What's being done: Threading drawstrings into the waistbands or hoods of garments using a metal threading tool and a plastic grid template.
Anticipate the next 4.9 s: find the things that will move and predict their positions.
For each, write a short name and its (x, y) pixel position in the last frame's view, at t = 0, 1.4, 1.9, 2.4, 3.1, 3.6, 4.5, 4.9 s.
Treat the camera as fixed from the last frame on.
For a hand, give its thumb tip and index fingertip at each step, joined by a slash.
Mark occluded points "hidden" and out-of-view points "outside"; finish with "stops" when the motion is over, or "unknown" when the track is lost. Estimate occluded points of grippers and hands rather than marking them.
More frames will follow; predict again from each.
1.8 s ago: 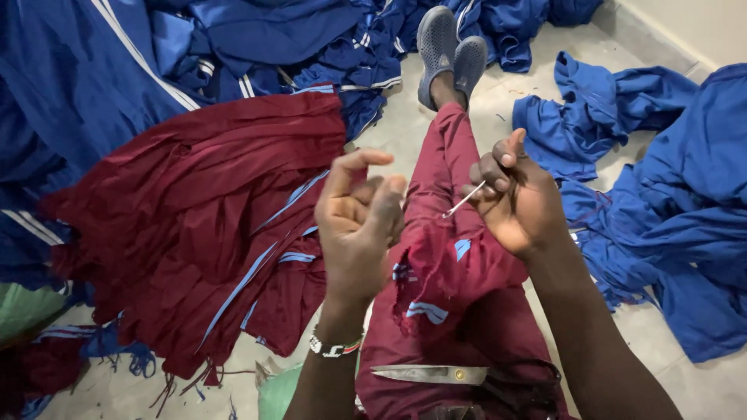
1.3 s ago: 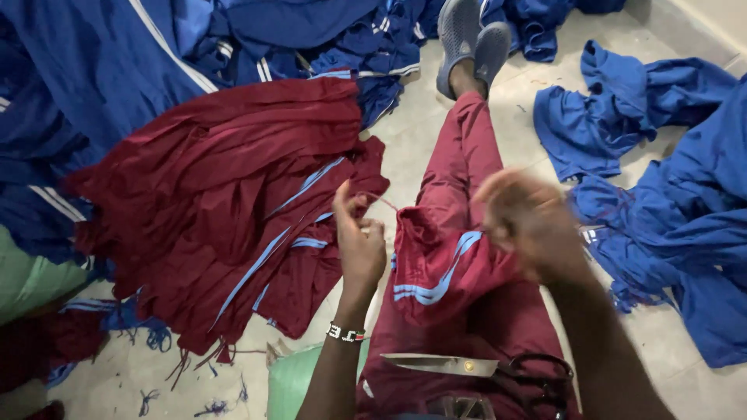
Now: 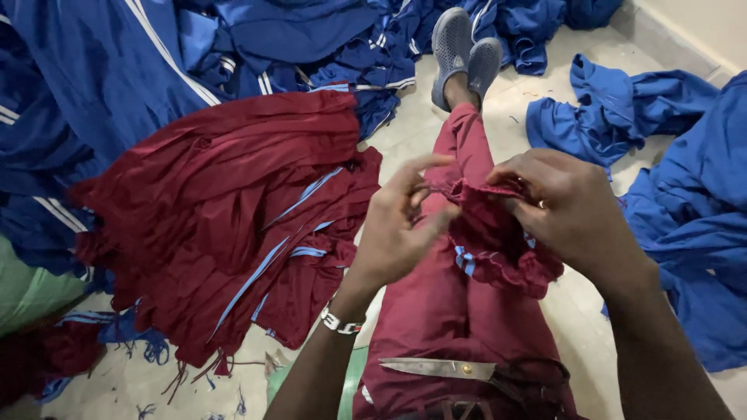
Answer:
maroon shorts with light blue stripes: (496, 233) (520, 246) (471, 245) (510, 259) (460, 266) (451, 281) stops
large black-handled scissors: (467, 370) (467, 370) (467, 370) (467, 370) (467, 370) (491, 385) (337, 359) (423, 399)
short maroon drawstring: (434, 187) hidden hidden hidden (358, 283) (323, 315) (312, 336) (325, 347)
left hand: (461, 205)/(454, 163) (435, 195)/(431, 210) (364, 168)/(376, 158) (435, 205)/(434, 224) (352, 282)/(352, 300) (309, 334)/(315, 350) (280, 363)/(255, 364) (271, 359)/(249, 359)
right hand: (503, 197)/(493, 183) (596, 275)/(618, 262) (529, 375)/(514, 380) (570, 356)/(585, 368) (547, 411)/(532, 386) outside/(538, 401) (376, 407)/(403, 369) outside/(434, 409)

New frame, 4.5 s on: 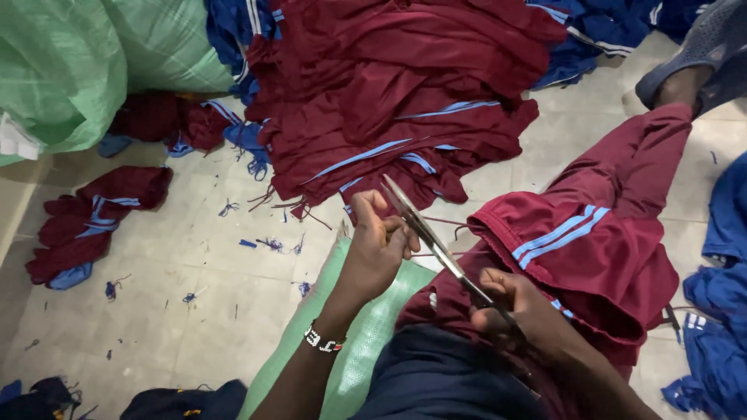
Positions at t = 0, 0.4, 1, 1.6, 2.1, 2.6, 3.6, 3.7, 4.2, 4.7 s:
maroon shorts with light blue stripes: (578, 262) (578, 262) (578, 262) (605, 272) (582, 105) outside outside stops
metal threading needle with cord loop: hidden hidden hidden (557, 349) hidden hidden (710, 258) (699, 217) (728, 218) (701, 232)
large black-handled scissors: (446, 257) (496, 337) (506, 333) (514, 330) stops
short maroon drawstring: (444, 223) (431, 242) hidden hidden hidden hidden hidden hidden hidden hidden
left hand: (401, 228)/(385, 215) (383, 222)/(365, 211) (634, 376)/(640, 369) (564, 296)/(641, 302) unknown
right hand: (463, 314)/(504, 301) (480, 389)/(502, 351) (576, 365)/(586, 308) (550, 365)/(545, 379) (589, 366)/(587, 365) outside outside outside outside outside

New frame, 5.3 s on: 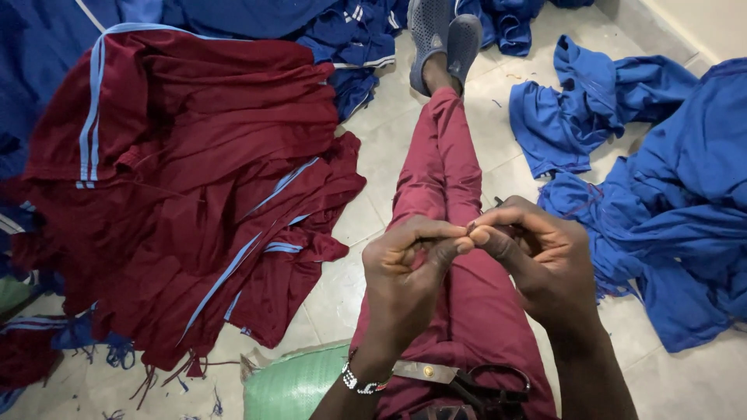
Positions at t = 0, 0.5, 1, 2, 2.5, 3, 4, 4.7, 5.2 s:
metal threading needle with cord loop: (469, 233) (475, 251) (477, 248) (418, 396) (458, 320) (482, 303) (477, 279) (484, 298) (486, 296)
left hand: (471, 241)/(463, 230) (471, 256)/(467, 246) (462, 258)/(458, 240) (442, 331)/(447, 330) (434, 286)/(446, 277) (473, 301)/(468, 289) (463, 270)/(464, 265) (464, 283)/(463, 281) (477, 285)/(472, 279)
right hand: (476, 234)/(474, 234) (479, 253)/(483, 247) (486, 239)/(484, 233) (456, 321)/(435, 322) (453, 315)/(443, 305) (475, 272)/(469, 266) (462, 262)/(457, 259) (464, 295)/(471, 275) (470, 300)/(481, 285)

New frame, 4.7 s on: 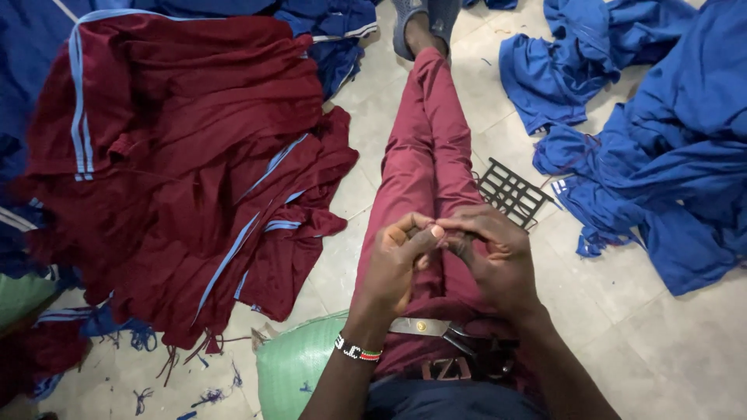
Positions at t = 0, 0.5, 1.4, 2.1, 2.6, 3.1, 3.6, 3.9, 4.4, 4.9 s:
metal threading needle with cord loop: (444, 233) (440, 230) (490, 229) (591, 267) (595, 257) stops
black plastic grid template: (510, 194) (510, 194) (510, 194) (510, 194) (515, 184) (508, 190) (505, 197) (568, 130) (567, 96) (465, 116)
long maroon cord: hidden hidden hidden (509, 167) (509, 167) (509, 167) (509, 167) (555, 152) (637, 79) (530, 107)
left hand: (440, 232)/(439, 230) (449, 230)/(446, 226) (457, 265)/(456, 261) (531, 307)/(533, 295) (505, 271)/(504, 267) (491, 252)/(491, 250) (480, 239)/(484, 236) (501, 195)/(502, 188) (494, 120)/(493, 118) (404, 162)/(396, 155)
right hand: (437, 241)/(443, 221) (443, 245)/(454, 230) (519, 203)/(515, 205) (619, 239)/(629, 229) (489, 211)/(502, 203) (502, 220)/(524, 208) (520, 221)/(534, 211) (575, 139)/(579, 140) (632, 76)/(639, 69) (534, 138)/(532, 141)

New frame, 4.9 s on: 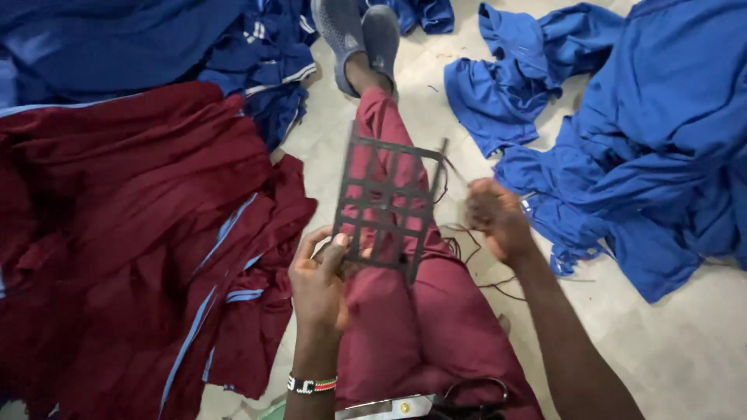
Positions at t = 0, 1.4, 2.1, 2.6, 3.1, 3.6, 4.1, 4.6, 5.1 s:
black plastic grid template: (388, 204) (351, 221) (272, 194) (365, 228) (346, 214) (344, 214) (402, 256) (398, 261) (440, 306)
left hand: (342, 239)/(334, 230) (350, 281)/(339, 242) (269, 237)/(250, 245) (355, 281)/(347, 246) (356, 275)/(345, 246) (314, 289)/(338, 259) (396, 335)/(385, 302) (409, 343)/(385, 310) (411, 394)/(393, 340)
right hand: (476, 189)/(474, 193) (384, 255)/(424, 177) (565, 167)/(533, 165) (412, 251)/(394, 217) (413, 282)/(400, 245) (393, 334)/(380, 287) (417, 179)/(417, 141) (421, 206)/(427, 166) (464, 144)/(461, 144)

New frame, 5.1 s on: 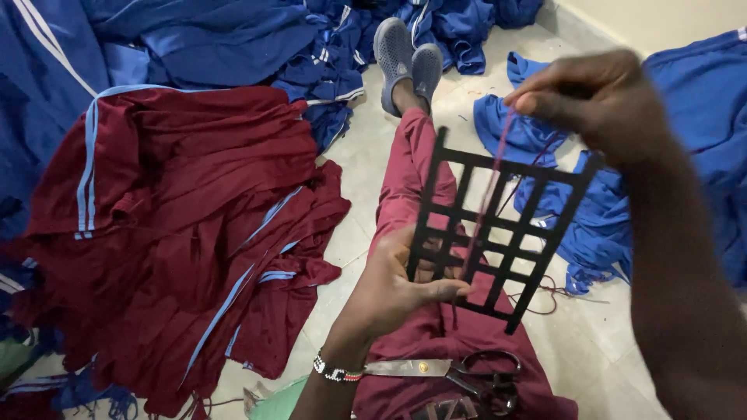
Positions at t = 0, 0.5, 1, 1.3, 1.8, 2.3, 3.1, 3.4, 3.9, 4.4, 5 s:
black plastic grid template: (493, 231) (411, 166) (405, 168) (404, 164) (420, 186) (500, 260) (460, 200) (513, 252) (415, 173) (501, 246) (433, 175)
long maroon cord: (487, 198) (410, 163) (397, 165) (390, 158) (420, 189) (496, 253) (459, 206) (510, 247) (417, 172) (500, 245) (431, 174)
left hand: (469, 291)/(454, 254) (434, 223)/(398, 197) (437, 234)/(400, 195) (442, 244)/(400, 194) (420, 249)/(408, 230) (467, 322)/(437, 311) (459, 266)/(431, 256) (481, 321)/(450, 306) (429, 234)/(392, 225) (469, 326)/(450, 284) (446, 254)/(404, 237)
right hand: (522, 104)/(519, 107) (430, 255)/(435, 260) (449, 249)/(441, 255) (447, 238)/(439, 262) (459, 292)/(457, 282) (523, 172)/(516, 158) (488, 259)/(490, 251) (536, 167)/(529, 149) (445, 270)/(431, 270) (537, 123)/(533, 121) (452, 288)/(443, 305)

